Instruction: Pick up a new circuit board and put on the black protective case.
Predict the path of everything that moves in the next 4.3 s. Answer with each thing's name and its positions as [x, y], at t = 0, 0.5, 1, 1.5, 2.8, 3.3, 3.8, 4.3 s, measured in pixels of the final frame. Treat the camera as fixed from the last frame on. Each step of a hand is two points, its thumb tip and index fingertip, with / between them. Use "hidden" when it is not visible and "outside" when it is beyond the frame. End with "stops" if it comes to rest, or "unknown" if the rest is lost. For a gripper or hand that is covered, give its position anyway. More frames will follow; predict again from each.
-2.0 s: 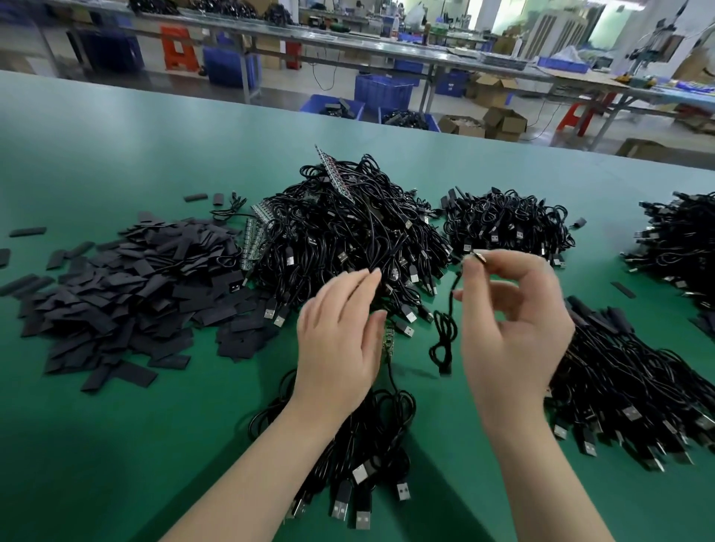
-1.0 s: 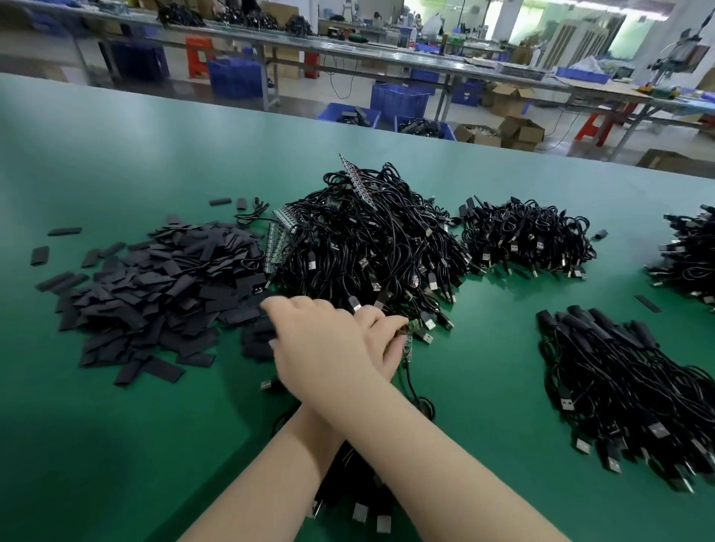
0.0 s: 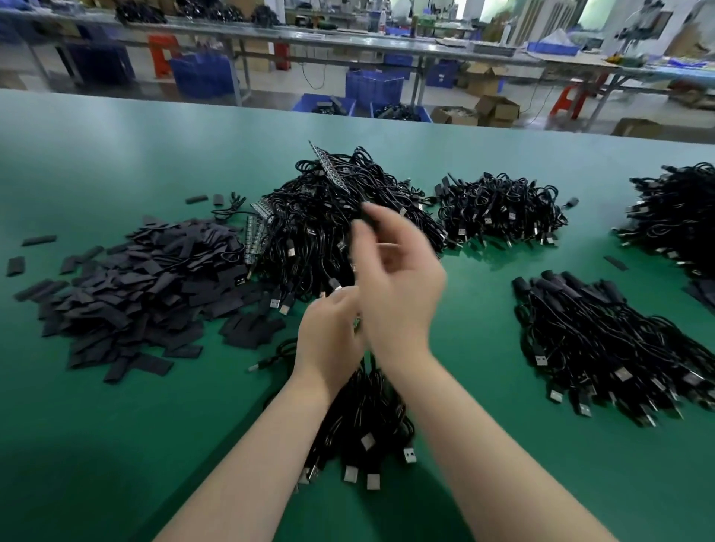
black USB cable with circuit board: [286, 351] [362, 319] [370, 325] [369, 323] [364, 327] stops
flat black protective sleeve: [368, 218] [409, 308] [404, 313] [406, 308] [418, 308] stops
left hand: [372, 303]/[378, 290] [376, 304]/[381, 289] [389, 315]/[397, 306] [390, 317]/[394, 302] [384, 316]/[393, 297] [387, 318]/[394, 299] [385, 318]/[397, 301] [385, 317]/[399, 301]
right hand: [360, 228]/[362, 208] [420, 299]/[426, 284] [409, 309]/[416, 301] [400, 314]/[405, 293] [416, 308]/[418, 309] [411, 310]/[416, 308] stops

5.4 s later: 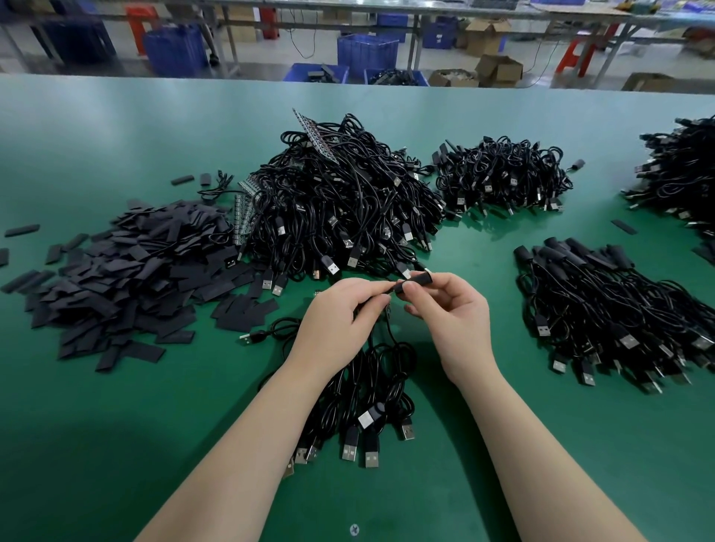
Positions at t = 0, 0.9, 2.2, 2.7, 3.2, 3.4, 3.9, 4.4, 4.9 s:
flat black protective sleeve: [414, 282] [410, 283] [408, 285] [410, 284] [407, 282] [406, 283] [413, 281] [408, 283] [399, 282]
left hand: [383, 294]/[396, 278] [385, 298]/[387, 269] [381, 295]/[387, 283] [386, 296]/[390, 281] [384, 295]/[382, 298] [384, 294]/[385, 288] [388, 298]/[389, 287] [383, 296]/[388, 285] [385, 297]/[389, 278]
right hand: [404, 286]/[409, 279] [403, 287]/[406, 281] [398, 289]/[401, 282] [402, 286]/[406, 282] [398, 286]/[403, 282] [397, 288]/[400, 286] [398, 288]/[402, 281] [387, 292]/[392, 296] [407, 280]/[414, 261]

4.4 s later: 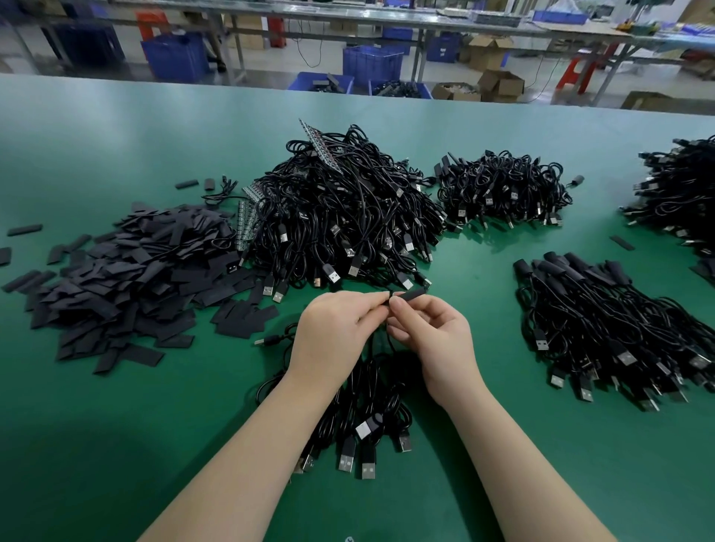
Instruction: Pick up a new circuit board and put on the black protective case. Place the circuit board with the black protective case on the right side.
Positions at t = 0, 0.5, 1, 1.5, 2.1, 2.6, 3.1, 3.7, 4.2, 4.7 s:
black USB cable with circuit board: [366, 316] [365, 317] [362, 314] [373, 310] [571, 251] [614, 318] hidden hidden hidden hidden
flat black protective sleeve: [409, 294] [400, 293] [400, 290] [431, 279] [623, 154] [579, 263] hidden hidden hidden hidden
black USB cable with circuit board: [397, 373] [397, 373] [397, 373] [397, 373] [397, 373] [397, 373] [393, 364] [394, 366] [393, 367] [421, 353]
left hand: [384, 306]/[388, 295] [385, 307]/[390, 288] [382, 305]/[386, 286] [388, 310]/[387, 282] [365, 286]/[369, 265] [377, 301]/[370, 283] [372, 302]/[372, 293] [379, 306]/[381, 295] [373, 303]/[376, 298] [373, 296]/[374, 291]
right hand: [387, 302]/[392, 307] [407, 290]/[415, 272] [404, 294]/[418, 266] [413, 292]/[410, 296] [588, 197]/[582, 208] [506, 268]/[507, 258] [387, 304]/[383, 294] [390, 304]/[387, 296] [386, 303]/[387, 303] [463, 274]/[462, 282]

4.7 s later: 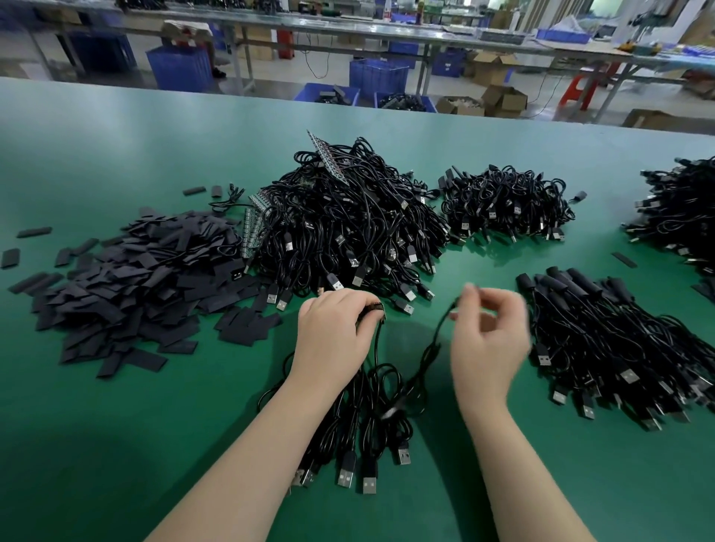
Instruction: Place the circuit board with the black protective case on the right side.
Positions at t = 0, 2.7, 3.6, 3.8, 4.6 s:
black USB cable with circuit board: [425, 367] [360, 314] [370, 327] [370, 324] [365, 321]
flat black protective sleeve: hidden [408, 270] [406, 312] [403, 307] [420, 306]
left hand: [377, 308]/[378, 302] [375, 299]/[378, 279] [397, 325]/[397, 305] [393, 317]/[394, 305] [390, 316]/[391, 294]
right hand: [467, 288]/[466, 296] [419, 259]/[421, 247] [417, 308]/[424, 304] [410, 307]/[413, 295] [407, 309]/[413, 310]

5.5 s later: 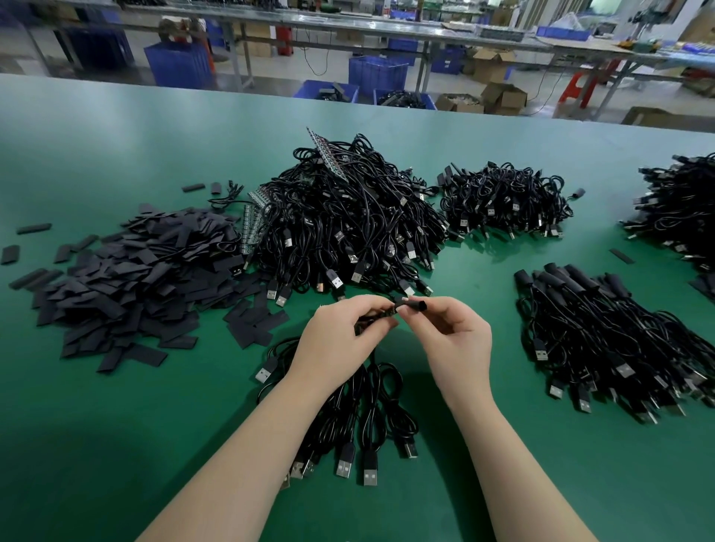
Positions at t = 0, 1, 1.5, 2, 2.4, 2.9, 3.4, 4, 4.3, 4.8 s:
flat black protective sleeve: [413, 305] [418, 300] [411, 306] [407, 307] [412, 304] [415, 302] [411, 304] [410, 302] [406, 304] [398, 301]
right hand: [402, 311]/[408, 304] [407, 304]/[413, 301] [398, 312]/[401, 307] [398, 312]/[399, 309] [400, 309]/[401, 303] [404, 307]/[406, 301] [395, 310]/[393, 307] [393, 309]/[390, 314] [391, 310]/[388, 314] [407, 304]/[415, 281]

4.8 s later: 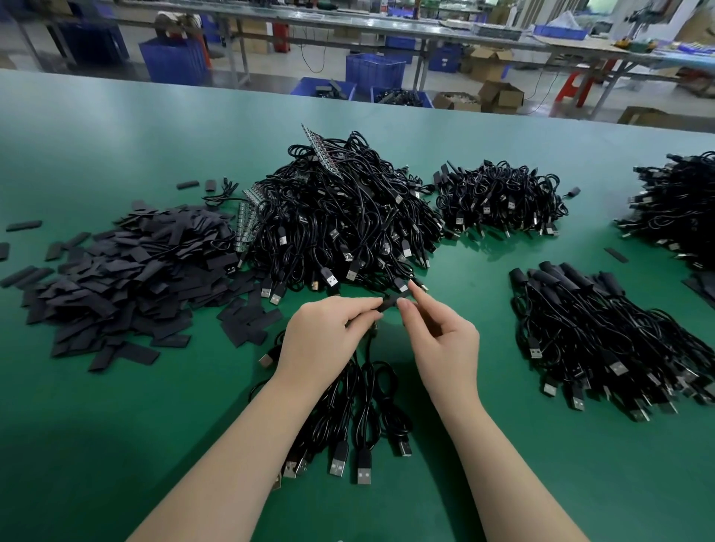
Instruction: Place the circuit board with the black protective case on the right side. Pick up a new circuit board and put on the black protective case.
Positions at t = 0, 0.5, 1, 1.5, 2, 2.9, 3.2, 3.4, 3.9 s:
black USB cable with circuit board: [356, 320] [354, 319] [358, 322] [358, 319] [362, 321] [385, 309] [578, 267] [617, 328] [594, 325]
flat black protective sleeve: [392, 300] [391, 298] [396, 297] [394, 298] [405, 301] [455, 288] [611, 155] [590, 235] [572, 272]
left hand: [375, 312]/[379, 294] [375, 311]/[379, 296] [377, 317]/[385, 297] [382, 315]/[383, 296] [377, 320]/[391, 299] [375, 308]/[380, 274] [361, 303]/[375, 267] [362, 305]/[378, 277] [344, 302]/[355, 277]
right hand: [402, 302]/[410, 280] [401, 303]/[407, 277] [400, 304]/[408, 278] [399, 304]/[404, 282] [388, 305]/[388, 329] [403, 296]/[396, 297] [587, 206]/[570, 219] [603, 272]/[610, 283] [419, 278]/[422, 275]

